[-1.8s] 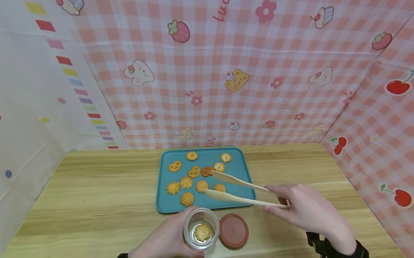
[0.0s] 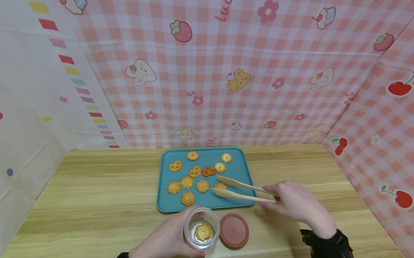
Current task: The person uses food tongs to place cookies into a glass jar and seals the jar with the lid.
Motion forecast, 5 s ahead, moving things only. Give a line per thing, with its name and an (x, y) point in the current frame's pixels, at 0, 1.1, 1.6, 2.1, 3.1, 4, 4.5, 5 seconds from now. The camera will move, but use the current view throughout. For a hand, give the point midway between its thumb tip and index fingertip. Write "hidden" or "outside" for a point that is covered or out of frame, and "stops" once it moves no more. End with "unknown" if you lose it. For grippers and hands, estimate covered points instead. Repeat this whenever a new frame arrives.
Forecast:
wooden food tongs: (249, 192) (249, 190) (249, 192) (246, 207) (244, 217) (244, 203) (244, 191) (238, 191)
golden swirl cookie: (221, 188) (218, 185) (214, 187) (205, 202) (201, 219) (195, 234) stops
right hand: (258, 196) (259, 193) (261, 195) (261, 208) (257, 217) (254, 205) (252, 196) (246, 196)

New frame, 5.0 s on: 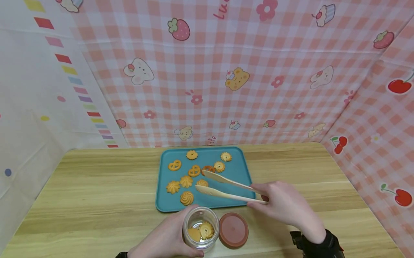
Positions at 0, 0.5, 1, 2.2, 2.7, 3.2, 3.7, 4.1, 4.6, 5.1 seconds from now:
wooden food tongs: (237, 191) (232, 190) (231, 192) (233, 190) (237, 190) (243, 193) (246, 208) (245, 217) (245, 215) (244, 201)
golden swirl cookie: (202, 186) (202, 186) (202, 185) (204, 185) (204, 183) (204, 187) (202, 207) (201, 219) (202, 226) (202, 226)
right hand: (245, 195) (241, 194) (239, 195) (242, 194) (247, 193) (253, 197) (260, 210) (260, 216) (258, 214) (255, 203)

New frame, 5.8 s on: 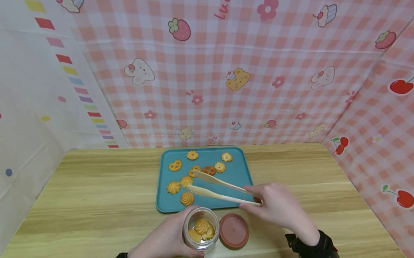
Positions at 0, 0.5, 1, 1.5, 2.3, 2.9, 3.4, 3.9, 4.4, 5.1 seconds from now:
wooden food tongs: (228, 192) (222, 198) (222, 197) (219, 198) (226, 196) (235, 191) (244, 194) (245, 208) (244, 216) (243, 217)
golden swirl cookie: (187, 199) (187, 199) (188, 195) (188, 195) (195, 191) (202, 186) (204, 188) (201, 206) (199, 217) (199, 219)
right hand: (238, 196) (231, 200) (230, 201) (228, 202) (235, 198) (245, 195) (255, 199) (259, 212) (258, 216) (257, 217)

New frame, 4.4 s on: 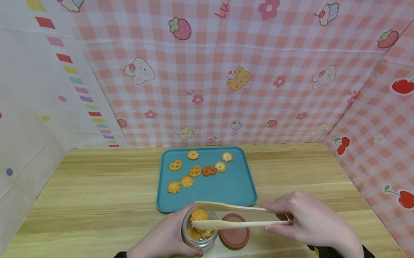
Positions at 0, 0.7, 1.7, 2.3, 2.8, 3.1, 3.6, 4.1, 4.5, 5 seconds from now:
wooden food tongs: (245, 216) (243, 217) (242, 197) (248, 181) (248, 177) (247, 178) (245, 176) (246, 176) (248, 175) (249, 181)
golden swirl cookie: (200, 217) (199, 219) (202, 226) stops
round scalloped cookie with dark center: (221, 167) (221, 167) (221, 167) (221, 167) (221, 167) (221, 167) (221, 166) (221, 166) (220, 164) (213, 171)
right hand: (258, 216) (257, 217) (254, 200) (255, 187) (254, 183) (254, 183) (251, 183) (251, 182) (254, 180) (257, 186)

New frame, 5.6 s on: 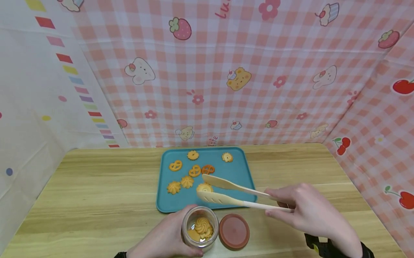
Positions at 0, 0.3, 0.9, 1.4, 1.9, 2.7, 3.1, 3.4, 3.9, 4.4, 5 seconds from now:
wooden food tongs: (248, 197) (247, 207) (243, 218) (242, 217) (241, 207) (241, 185) (237, 182) (233, 180) stops
round scalloped cookie with dark center: (205, 190) (202, 205) (198, 220) (199, 221) (201, 224) stops
right hand: (260, 201) (261, 212) (259, 218) (257, 218) (255, 208) (251, 190) (247, 190) (243, 191) stops

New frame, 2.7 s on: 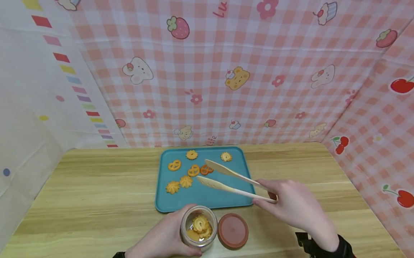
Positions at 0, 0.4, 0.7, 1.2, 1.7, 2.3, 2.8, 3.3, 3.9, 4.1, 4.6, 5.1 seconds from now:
wooden food tongs: (240, 184) (236, 181) (231, 179) (229, 181) (229, 180) (230, 180) (232, 179) (236, 182) (243, 201) (243, 208) (241, 218) (241, 219)
dark brown pretzel cookie: (206, 169) (206, 169) (206, 169) (206, 169) (207, 169) (208, 169) (208, 169) (207, 173) (200, 195) (198, 205) (197, 218) (196, 220)
right hand: (249, 189) (245, 189) (242, 190) (239, 189) (238, 189) (240, 190) (243, 191) (246, 190) (256, 204) (258, 212) (256, 218) (254, 218)

